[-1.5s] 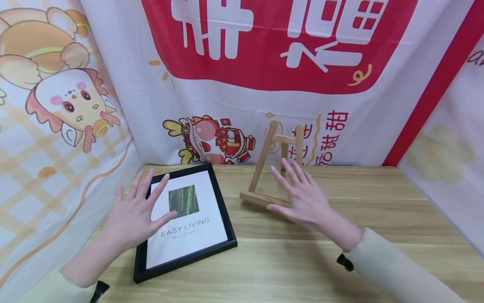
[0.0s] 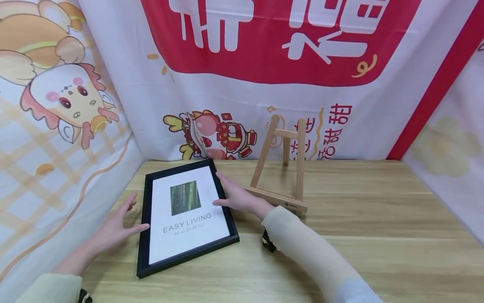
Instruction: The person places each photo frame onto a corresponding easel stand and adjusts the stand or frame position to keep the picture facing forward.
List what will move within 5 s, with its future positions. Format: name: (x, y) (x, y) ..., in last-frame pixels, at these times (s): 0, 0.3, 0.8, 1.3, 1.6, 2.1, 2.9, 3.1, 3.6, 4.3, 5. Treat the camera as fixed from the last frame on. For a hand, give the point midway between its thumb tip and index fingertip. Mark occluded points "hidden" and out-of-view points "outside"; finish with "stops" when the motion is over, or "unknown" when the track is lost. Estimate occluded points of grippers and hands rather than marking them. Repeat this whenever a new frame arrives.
black photo frame with forest print: (187, 215) (187, 215) (187, 215) (186, 216) (186, 215) (186, 212) (184, 198) (188, 190) (209, 176) (248, 155) (285, 135)
left hand: (139, 206) (141, 211) (142, 216) (143, 216) (144, 216) (142, 212) (137, 198) (139, 190) (161, 179) (197, 155) (230, 131)
right hand: (211, 186) (214, 188) (216, 192) (216, 192) (216, 192) (216, 189) (219, 177) (225, 173) (249, 165) (291, 157) (323, 145)

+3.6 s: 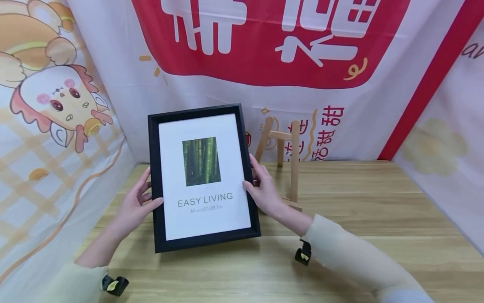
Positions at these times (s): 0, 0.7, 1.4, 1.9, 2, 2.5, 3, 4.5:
black photo frame with forest print: (203, 178) (241, 156) (278, 136) (284, 139) (283, 140) (283, 142) (283, 142) (277, 143)
small wooden easel stand: (278, 167) (278, 167) (278, 167) (278, 167) (278, 167) (278, 167) (278, 167) (270, 205)
left hand: (155, 181) (192, 157) (224, 133) (233, 133) (233, 134) (235, 135) (233, 144) (230, 185)
right hand: (243, 167) (284, 158) (315, 147) (320, 150) (319, 151) (319, 151) (317, 160) (305, 192)

